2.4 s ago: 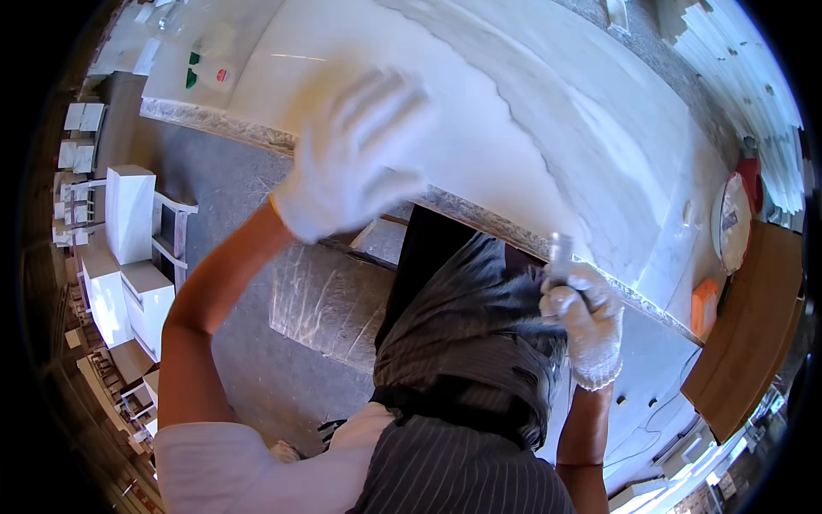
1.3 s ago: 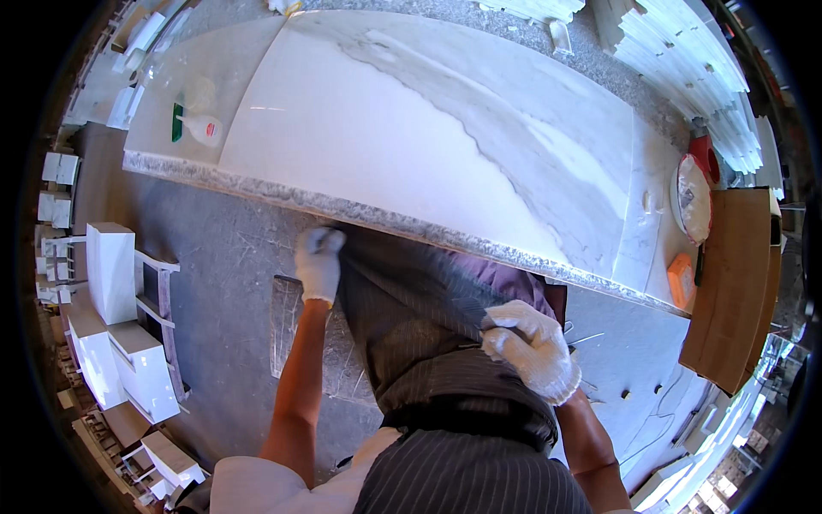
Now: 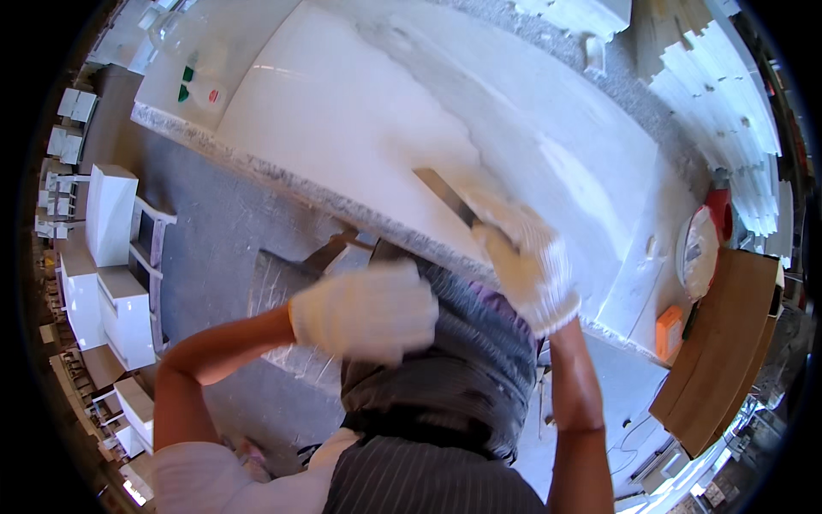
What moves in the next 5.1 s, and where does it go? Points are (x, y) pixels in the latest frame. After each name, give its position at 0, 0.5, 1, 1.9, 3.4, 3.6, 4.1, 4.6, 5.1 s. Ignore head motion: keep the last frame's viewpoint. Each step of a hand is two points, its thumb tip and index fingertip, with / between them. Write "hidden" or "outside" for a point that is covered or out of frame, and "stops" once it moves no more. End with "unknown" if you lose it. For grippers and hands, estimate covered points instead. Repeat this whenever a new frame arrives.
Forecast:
steel snap-off blade: (448, 198) (405, 186) (390, 182) (396, 178) (373, 353) (368, 378) (373, 353) (368, 255) (400, 322)
left hand: (407, 363)/(413, 331) (325, 155)/(325, 126) (321, 153)/(323, 127) (315, 163)/(314, 136) (318, 153)/(321, 127) (337, 191)/(337, 153) (428, 269)/(429, 220) (349, 257)/(355, 241) (231, 141)/(203, 137)
right hand: (488, 232)/(479, 197) (451, 211)/(431, 185) (432, 199)/(411, 177) (446, 199)/(414, 182) (412, 365)/(389, 348) (406, 363)/(385, 356) (420, 358)/(391, 340) (413, 257)/(410, 243) (438, 317)/(428, 309)

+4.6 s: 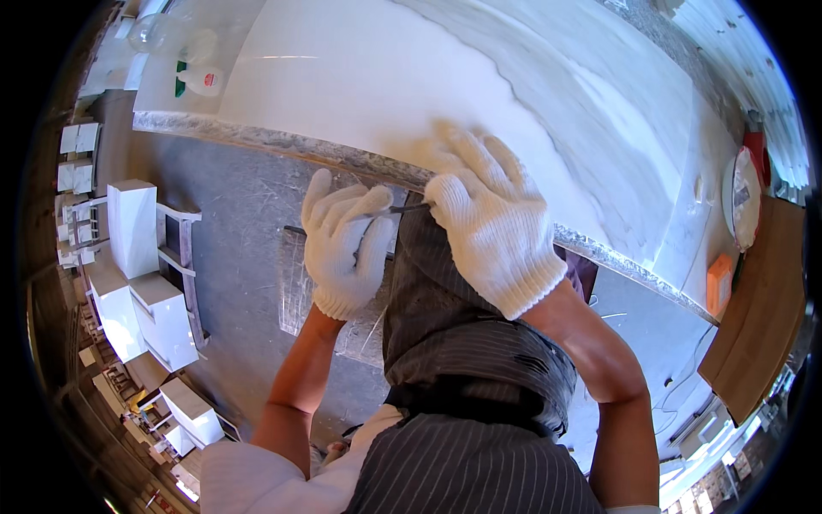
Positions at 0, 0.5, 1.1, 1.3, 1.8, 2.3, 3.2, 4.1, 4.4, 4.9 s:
small white glue bottle with red label: (203, 80) (203, 80) (185, 74) (258, 65) (285, 62) (286, 58) (294, 59) (315, 46) stops
steel snap-off blade: (398, 209) (441, 283) (454, 307) (470, 289) (748, 242) (737, 230) (739, 232) (489, 175) (477, 171) (498, 238)
left hand: (378, 215)/(383, 196) (235, 116)/(206, 119) (202, 72)/(180, 84) (290, 72)/(282, 52) (312, 62)/(284, 54) (314, 59)/(290, 51) (311, 66)/(300, 55) (346, 47)/(332, 40) (352, 47)/(321, 38) (355, 50)/(321, 38)
right hand: (451, 208)/(446, 192) (484, 274)/(473, 265) (495, 304)/(486, 288) (512, 298)/(502, 278) (745, 280)/(752, 264) (740, 252)/(743, 241) (744, 266)/(745, 251) (524, 207)/(525, 182) (511, 202)/(514, 178) (494, 287)/(469, 274)

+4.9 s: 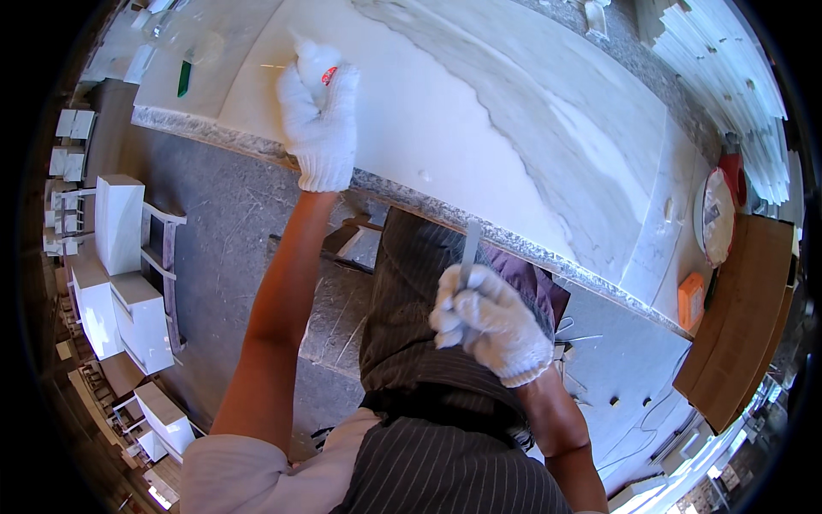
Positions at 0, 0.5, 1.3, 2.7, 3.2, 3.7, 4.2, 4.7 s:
small white glue bottle with red label: (319, 66) (321, 67) (321, 68) (323, 66) (346, 141) (375, 182) (384, 180) (389, 179)
steel snap-off blade: (470, 251) (471, 196) (431, 176) (427, 179) (462, 263) (472, 268) stops
left hand: (352, 72)/(322, 58) (348, 70)/(328, 58) (356, 74)/(322, 55) (355, 70)/(324, 53) (337, 148)/(333, 114) (350, 183)/(354, 154) (345, 184)/(359, 156) (346, 184)/(362, 157)
right hand: (465, 295)/(443, 283) (495, 238)/(485, 187) (464, 204)/(454, 171) (459, 214)/(447, 185) (482, 297)/(479, 264) (488, 305)/(490, 272) stops

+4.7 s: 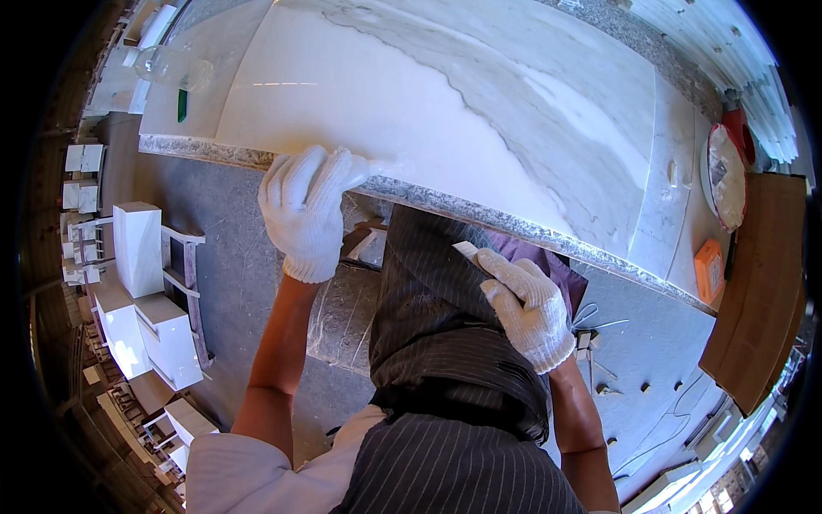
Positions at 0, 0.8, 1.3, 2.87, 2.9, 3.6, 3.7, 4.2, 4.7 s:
small white glue bottle with red label: (357, 168) (359, 168) (263, 153) (202, 100) stops
steel snap-off blade: (467, 252) (469, 250) (466, 247) (419, 308) (418, 306) (436, 317) (476, 315) (504, 150) (398, 140)
left hand: (335, 182)/(343, 154) (335, 181)/(346, 155) (281, 162)/(260, 142) (431, 192)/(417, 111) (431, 188)/(418, 109) (396, 188)/(399, 124) (392, 236)/(414, 163) (379, 174)/(377, 104) (307, 131)/(302, 100)
right hand: (489, 287)/(486, 252) (490, 286)/(490, 250) (489, 285)/(486, 251) (461, 316)/(448, 295) (460, 316)/(447, 295) (479, 299)/(466, 279) (489, 298)/(478, 276) (537, 194)/(528, 166) (444, 163)/(432, 138)

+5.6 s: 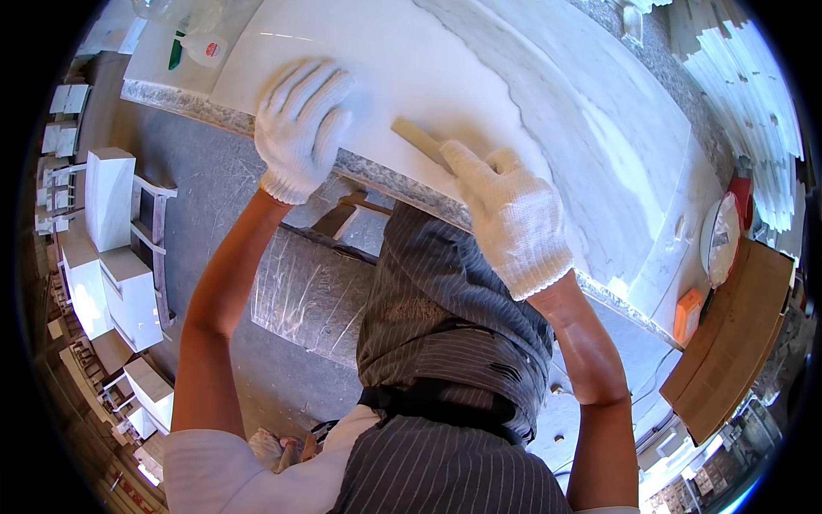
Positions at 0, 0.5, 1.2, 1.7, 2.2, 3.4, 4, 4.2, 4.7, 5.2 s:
steel snap-off blade: (423, 143) (430, 145) (414, 153) (407, 171) (412, 148) (413, 308) (506, 244) (511, 244) (521, 228) (542, 229)
left hand: (345, 106)/(345, 75) (343, 106)/(344, 74) (343, 104)/(345, 74) (340, 106)/(341, 76) (342, 104)/(343, 74) (377, 143)/(375, 101) (484, 314)/(488, 278) (505, 303)/(514, 281) (519, 272)/(520, 273) (535, 275)/(525, 277)
right hand: (477, 183)/(453, 151) (483, 171)/(448, 151) (470, 152)/(425, 143) (457, 162)/(417, 161) (464, 151)/(430, 138) (456, 315)/(435, 298) (510, 295)/(511, 258) (516, 301)/(516, 267) (724, 289)/(738, 286) (755, 275)/(757, 260)

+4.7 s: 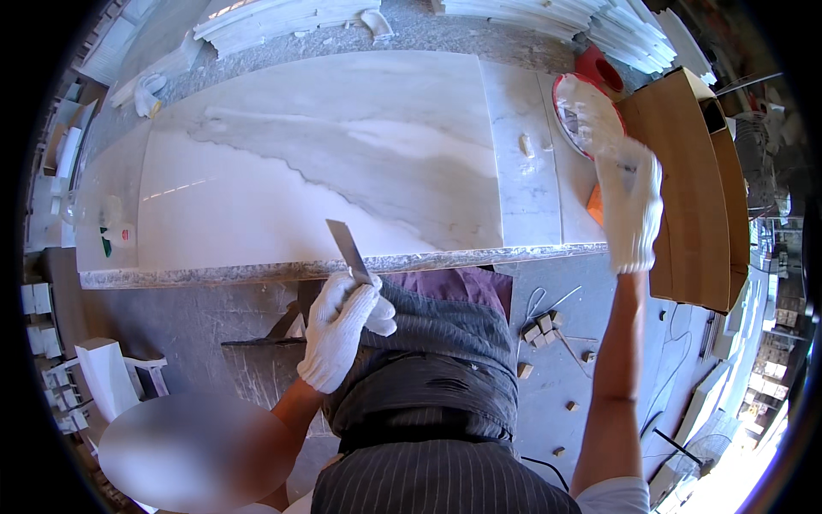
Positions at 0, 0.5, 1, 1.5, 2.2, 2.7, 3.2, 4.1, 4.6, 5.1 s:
steel snap-off blade: (349, 252) (372, 241) (394, 243) (395, 245) (396, 240) (395, 243) (396, 241) (394, 253) (396, 245) (400, 261)
steel snap-off blade: hidden (598, 122) (407, 231) (391, 233) (377, 249) (402, 236) (390, 236) (408, 229) (399, 237) (407, 239)
left hand: (366, 285)/(377, 285) (386, 280)/(389, 287) (392, 278)/(396, 275) (387, 283)/(391, 281) (386, 279)/(389, 280) (386, 278)/(392, 281) (392, 274)/(393, 277) (390, 280)/(392, 283) (389, 281)/(392, 281) (375, 284)/(377, 260)
right hand: (606, 159)/(625, 143) (625, 116)/(621, 103) (447, 247)/(451, 232) (423, 273)/(410, 241) (419, 283)/(409, 255) (424, 270)/(420, 240) (419, 271)/(413, 240) (434, 264)/(428, 240) (419, 270)/(418, 240) (438, 270)/(431, 237)

